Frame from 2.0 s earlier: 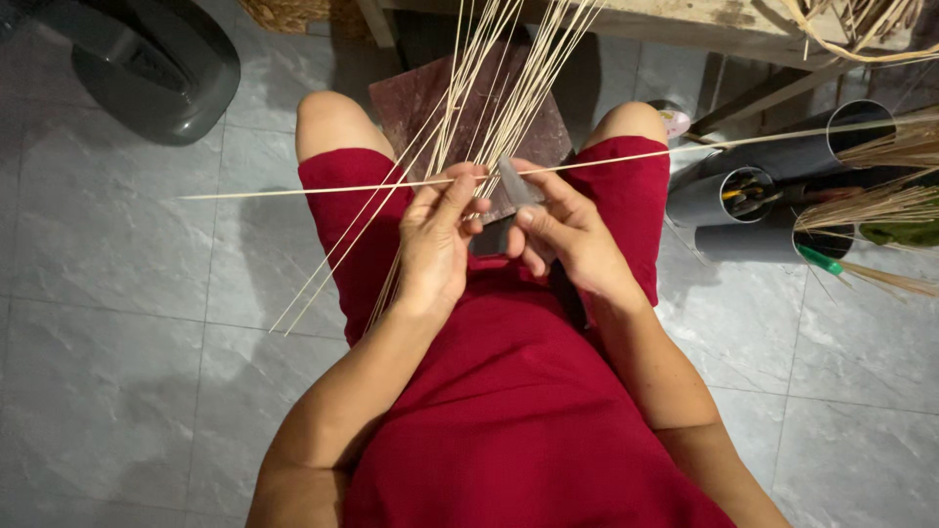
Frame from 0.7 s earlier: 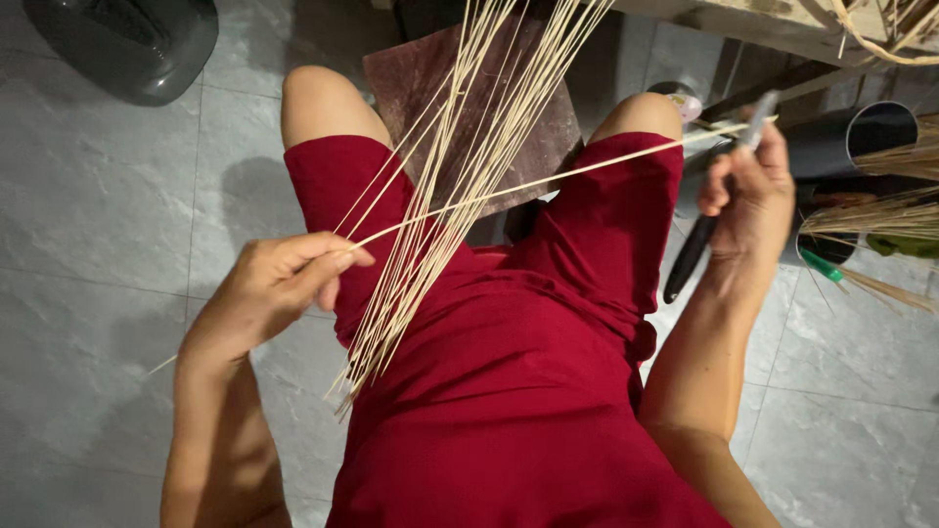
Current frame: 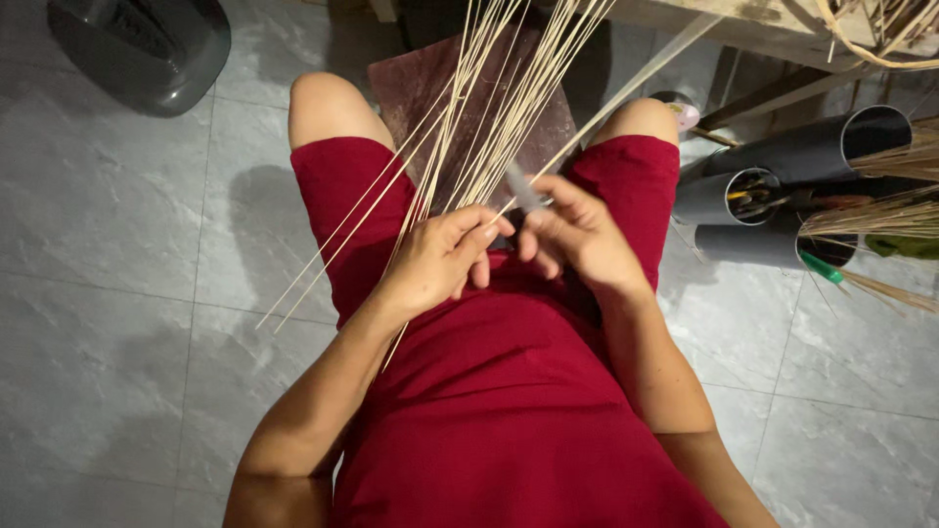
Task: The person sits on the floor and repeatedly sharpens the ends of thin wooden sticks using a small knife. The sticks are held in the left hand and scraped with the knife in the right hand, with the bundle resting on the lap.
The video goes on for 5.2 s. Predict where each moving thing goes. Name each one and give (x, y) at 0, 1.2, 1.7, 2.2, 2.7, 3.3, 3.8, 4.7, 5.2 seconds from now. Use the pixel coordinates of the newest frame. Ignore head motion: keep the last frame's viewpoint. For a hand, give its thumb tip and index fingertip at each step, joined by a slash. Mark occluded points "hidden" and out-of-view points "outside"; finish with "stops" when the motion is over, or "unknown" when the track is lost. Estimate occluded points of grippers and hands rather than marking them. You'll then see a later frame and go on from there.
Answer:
small knife with black handle: (543, 227) (594, 195) (704, 189) (603, 205) (584, 217) (584, 217) (588, 209) (685, 190) (728, 198)
thin wooden stick: (491, 220) (534, 184) (371, 215) (442, 157) hidden hidden hidden hidden hidden
thin wooden stick: hidden hidden hidden hidden hidden (437, 139) (419, 126) (548, 176) (470, 170)
left hand: (491, 228)/(506, 234) (455, 252)/(471, 259) (345, 262)/(370, 260) (481, 163)/(481, 160) (453, 132)/(436, 130) (454, 115)/(439, 120) (423, 105)/(424, 103) (478, 211)/(475, 218) (450, 195)/(454, 196)
right hand: (531, 213)/(515, 183) (584, 176)/(573, 147) (727, 122)/(731, 94) (594, 145)/(580, 124) (567, 157)/(547, 139) (565, 155)/(546, 138) (571, 164)/(550, 142) (698, 134)/(698, 106) (769, 139)/(767, 100)

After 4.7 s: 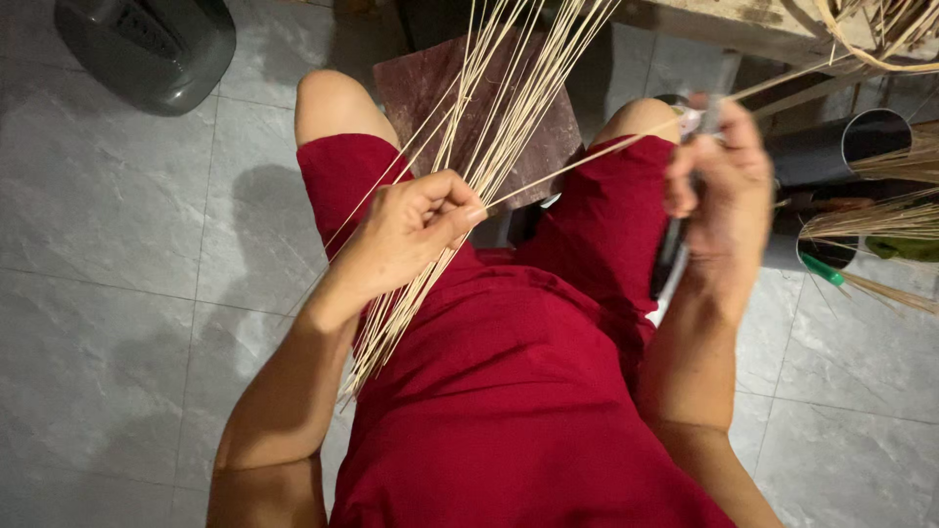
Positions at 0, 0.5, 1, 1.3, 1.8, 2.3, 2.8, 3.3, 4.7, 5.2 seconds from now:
small knife with black handle: (687, 191) (729, 199) (625, 199) (747, 201) (583, 225) (733, 185) (600, 214) (657, 192) (689, 186) (600, 204)
thin wooden stick: (550, 176) (474, 168) (538, 185) (492, 197) (571, 172) (521, 182) (503, 176) (527, 180) (454, 195) (444, 185)
left hand: (480, 209)/(478, 217) (454, 194)/(457, 195) (492, 213)/(489, 218) (433, 228)/(436, 230) (549, 184)/(542, 184) (473, 204)/(471, 208) (517, 172)/(512, 171) (477, 202)/(475, 202) (401, 214)/(401, 213) (407, 204)/(409, 208)
right hand: (700, 136)/(700, 107) (770, 141)/(769, 102) (620, 170)/(613, 134) (784, 133)/(794, 108) (575, 207)/(564, 161) (755, 138)/(760, 110) (598, 202)/(586, 152) (659, 154)/(654, 123) (700, 137)/(700, 103) (594, 184)/(583, 137)

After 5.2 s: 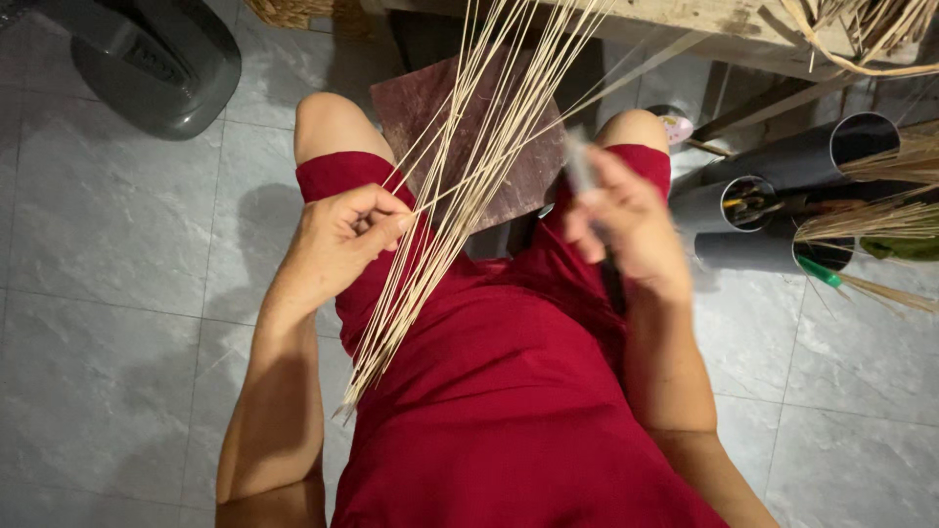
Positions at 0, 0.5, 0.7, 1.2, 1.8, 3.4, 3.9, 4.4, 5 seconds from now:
small knife with black handle: (594, 213) (618, 206) (613, 210) (603, 212) (584, 217) (780, 218) (860, 247) (851, 234) (515, 223)
thin wooden stick: (440, 198) (465, 208) (464, 215) (467, 218) (458, 200) hidden hidden (237, 77) (374, 135)
left hand: (405, 217)/(407, 221) (394, 243)/(396, 243) (408, 248)/(417, 236) (461, 223)/(471, 222) (461, 196)/(470, 196) unknown
right hand: (587, 193)/(575, 148) (611, 172)/(604, 137) (607, 179)/(598, 142) (597, 181)/(607, 115) (576, 203)/(565, 147) (805, 150)/(854, 109) (911, 193)/outside (870, 193)/(879, 169) (501, 224)/(486, 163)

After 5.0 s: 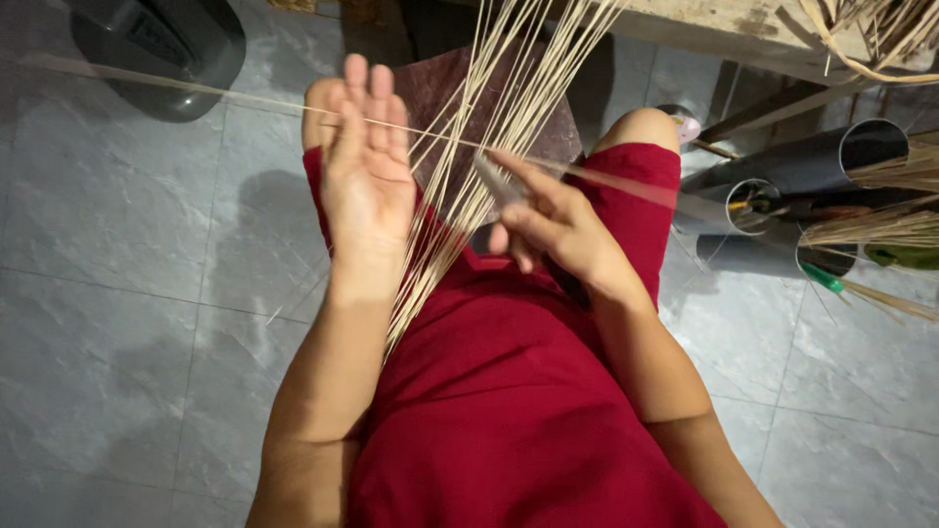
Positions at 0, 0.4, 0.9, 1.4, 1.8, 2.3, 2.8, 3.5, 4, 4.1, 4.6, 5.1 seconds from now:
small knife with black handle: (521, 217) (560, 195) (535, 190) (680, 146) (542, 203) (600, 194) (692, 170) (638, 175) (641, 167) (641, 165) (650, 149) (715, 162)
thin wooden stick: (381, 123) (506, 157) (479, 176) (428, 212) (448, 235) (483, 204) (447, 226) (427, 224) (428, 226) (427, 224) (416, 230) (392, 228)
left hand: (341, 106)/(340, 79) (464, 205)/(477, 182) (460, 192)/(469, 180) (353, 246)/(368, 249) (428, 238)/(444, 237) (390, 267)/(409, 272) (345, 284)/(359, 293) (343, 277)/(359, 284) (343, 282)/(359, 289) (340, 281)/(356, 287) (347, 268)/(363, 269) (322, 254)/(332, 257)
right hand: (507, 218)/(494, 155) (547, 158)/(532, 126) (520, 165)/(508, 136) (684, 94)/(682, 70) (538, 199)/(524, 157) (596, 163)/(589, 130) (703, 126)/(703, 91) (635, 135)/(640, 79) (641, 121)/(645, 66) (641, 120)/(645, 67) (644, 128)/(659, 80) (723, 110)/(750, 59)

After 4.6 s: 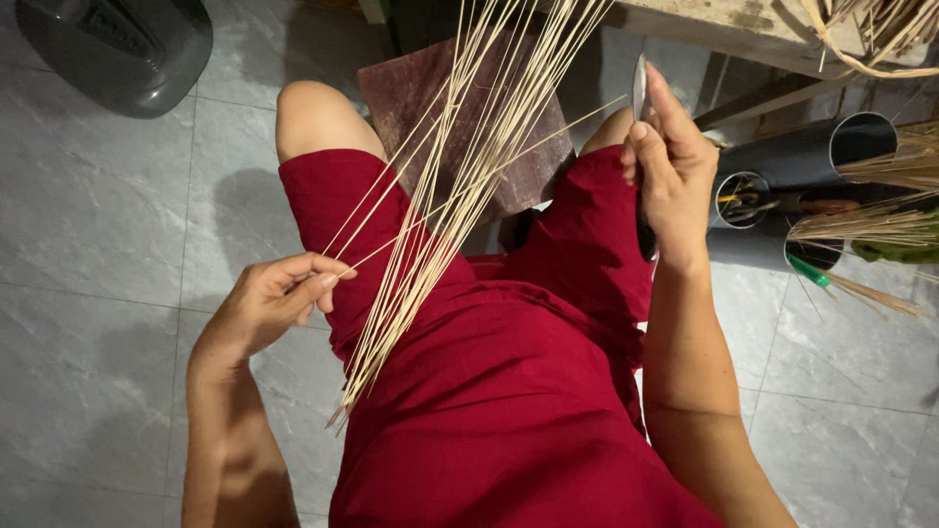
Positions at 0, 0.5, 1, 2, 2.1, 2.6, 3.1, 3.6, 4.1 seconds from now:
small knife with black handle: (641, 147) (706, 160) (634, 208) (579, 219) (580, 218) (591, 200) (538, 189) (657, 171) (787, 173)
thin wooden stick: (403, 235) (378, 234) (427, 176) hidden hidden hidden hidden hidden hidden
thin wooden stick: hidden hidden hidden (437, 148) (437, 143) (416, 137) (490, 189) (515, 195) (394, 188)
left hand: (333, 276)/(349, 275) (306, 265)/(316, 266) (439, 167)/(439, 163) (447, 142)/(432, 140) (447, 137)/(434, 140) (417, 133)/(420, 126) (486, 193)/(487, 192) (395, 253)/(400, 252) (316, 249)/(326, 248)
right hand: (635, 125)/(650, 76) (715, 106)/(744, 53) (644, 134)/(632, 126) (568, 198)/(552, 176) (571, 193)/(554, 174) (582, 188)/(564, 162) (529, 185)/(519, 137) (657, 161)/(660, 121) (792, 153)/(817, 118)

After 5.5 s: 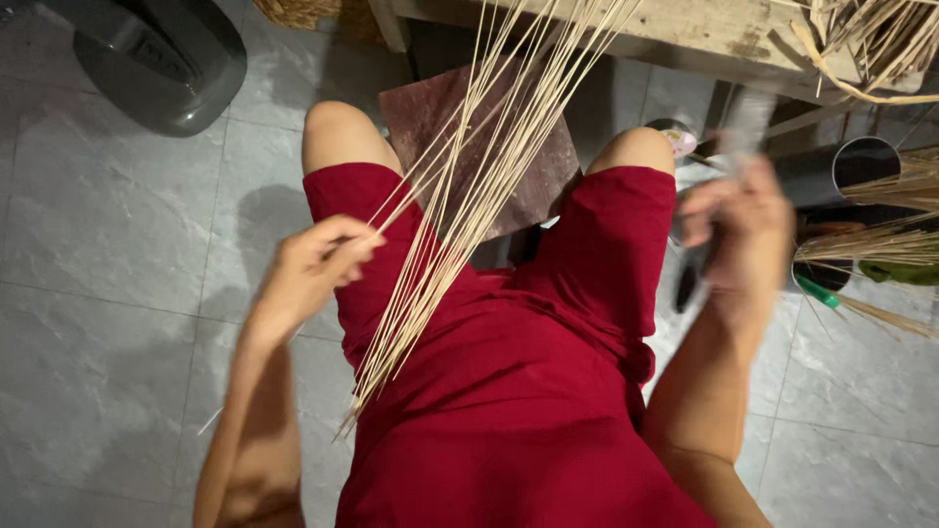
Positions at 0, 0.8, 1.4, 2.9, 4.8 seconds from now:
small knife with black handle: (722, 198) (608, 207) (772, 197) (645, 203) (575, 236)
thin wooden stick: (384, 226) (492, 216) (338, 248) (458, 228) hidden
left hand: (370, 244)/(381, 244) (405, 256)/(411, 257) (314, 261)/(331, 257) (399, 249)/(406, 250) unknown
right hand: (719, 194)/(722, 152) (604, 196)/(599, 160) (778, 173)/(805, 130) (643, 196)/(641, 155) (577, 231)/(550, 198)

